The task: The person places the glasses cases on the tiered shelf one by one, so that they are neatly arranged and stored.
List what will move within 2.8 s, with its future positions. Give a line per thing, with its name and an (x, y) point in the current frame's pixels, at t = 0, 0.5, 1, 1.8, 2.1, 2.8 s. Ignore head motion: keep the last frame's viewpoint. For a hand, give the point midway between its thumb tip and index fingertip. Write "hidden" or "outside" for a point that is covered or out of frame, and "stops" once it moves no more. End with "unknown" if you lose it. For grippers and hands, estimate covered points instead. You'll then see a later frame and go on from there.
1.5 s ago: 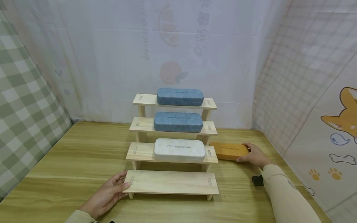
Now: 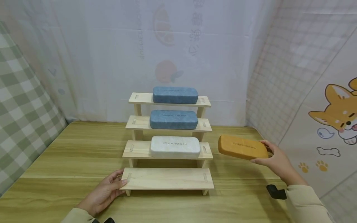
orange glasses case: (243, 148) (241, 151) (230, 161) (206, 175) (198, 175) (182, 176)
right hand: (259, 152) (258, 155) (249, 163) (223, 175) (215, 176) (198, 178)

